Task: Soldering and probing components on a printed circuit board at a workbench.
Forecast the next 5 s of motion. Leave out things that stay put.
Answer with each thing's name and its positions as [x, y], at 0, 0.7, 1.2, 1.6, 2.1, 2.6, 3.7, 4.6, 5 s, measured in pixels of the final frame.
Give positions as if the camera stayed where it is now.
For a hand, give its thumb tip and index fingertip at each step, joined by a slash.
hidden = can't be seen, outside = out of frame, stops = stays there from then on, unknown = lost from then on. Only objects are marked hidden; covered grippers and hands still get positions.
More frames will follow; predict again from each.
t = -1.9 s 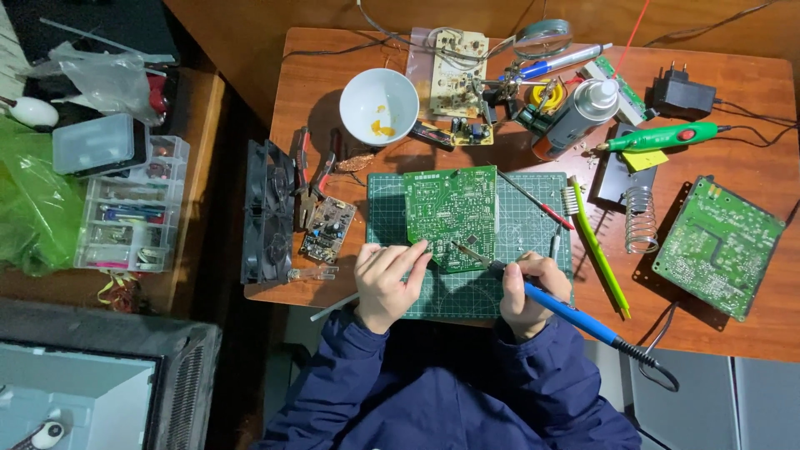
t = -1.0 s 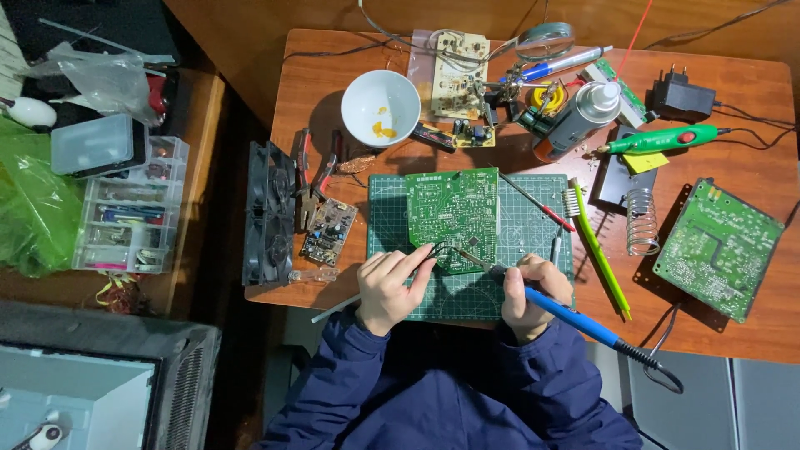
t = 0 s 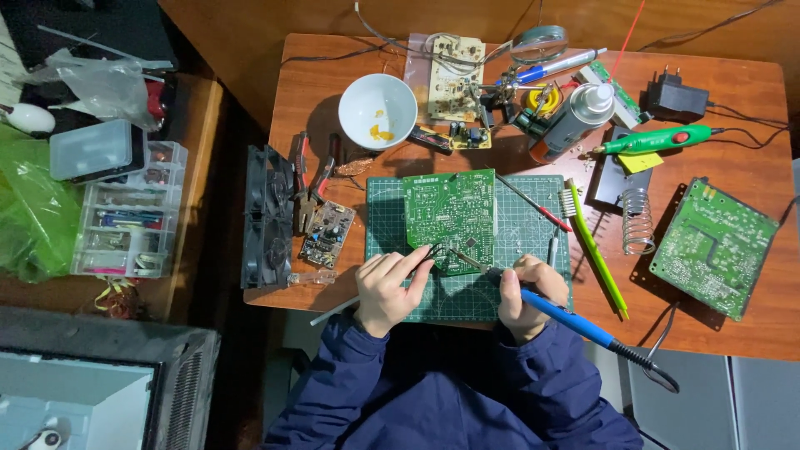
black tweezers: [421, 260] [423, 261] [422, 260] [421, 260] [419, 259] [418, 259] [419, 259] [401, 271] [414, 260]
left hand: [432, 261]/[430, 249] [431, 261]/[430, 250] [429, 261]/[428, 249] [430, 260]/[428, 250] [427, 257]/[424, 249] [427, 257]/[424, 248] [427, 257]/[424, 249] [416, 266]/[415, 260] [427, 256]/[426, 251]

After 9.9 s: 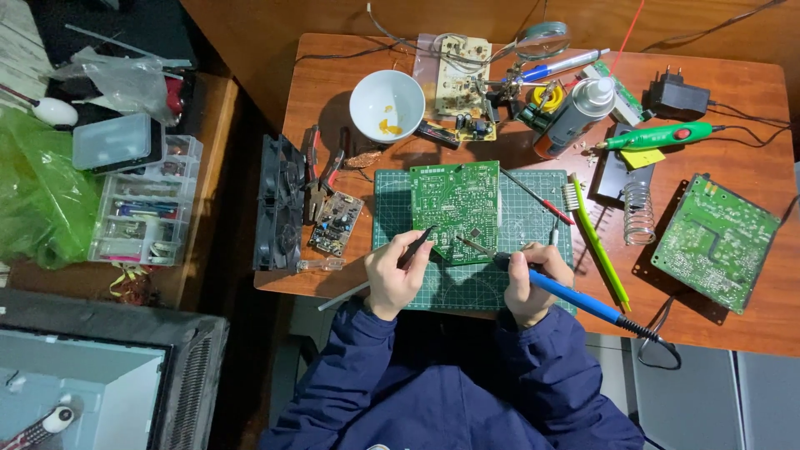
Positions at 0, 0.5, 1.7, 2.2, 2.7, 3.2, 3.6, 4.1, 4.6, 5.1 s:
blue soldering iron: [560, 290] [559, 288] [569, 301] [573, 302] [574, 301] [570, 289] [569, 292] [560, 289] [565, 285] [572, 286]
black tweezers: [414, 247] [414, 246] [419, 228] [417, 239] [404, 231] [401, 230] [395, 237] [390, 243] stops
green circuit board with a cut corner: [455, 212] [455, 212] [455, 211] [456, 212] [457, 209] [463, 211] [459, 205] [446, 198] [449, 200] [453, 205]
left hand: [428, 243]/[423, 239] [427, 242]/[423, 238] [449, 238]/[420, 242] [446, 246]/[418, 255] [434, 229]/[408, 245] [434, 229]/[407, 244] [428, 228]/[401, 242] [423, 229]/[399, 252] [426, 229]/[403, 255] [433, 233]/[407, 259]
right hand: [520, 249]/[518, 265] [520, 248]/[517, 263] [540, 253]/[534, 256] [546, 260]/[544, 255] [548, 260]/[540, 258] [559, 263]/[535, 257] [584, 281]/[523, 252] [519, 256]/[522, 242] [537, 258]/[528, 260] [547, 258]/[536, 263]

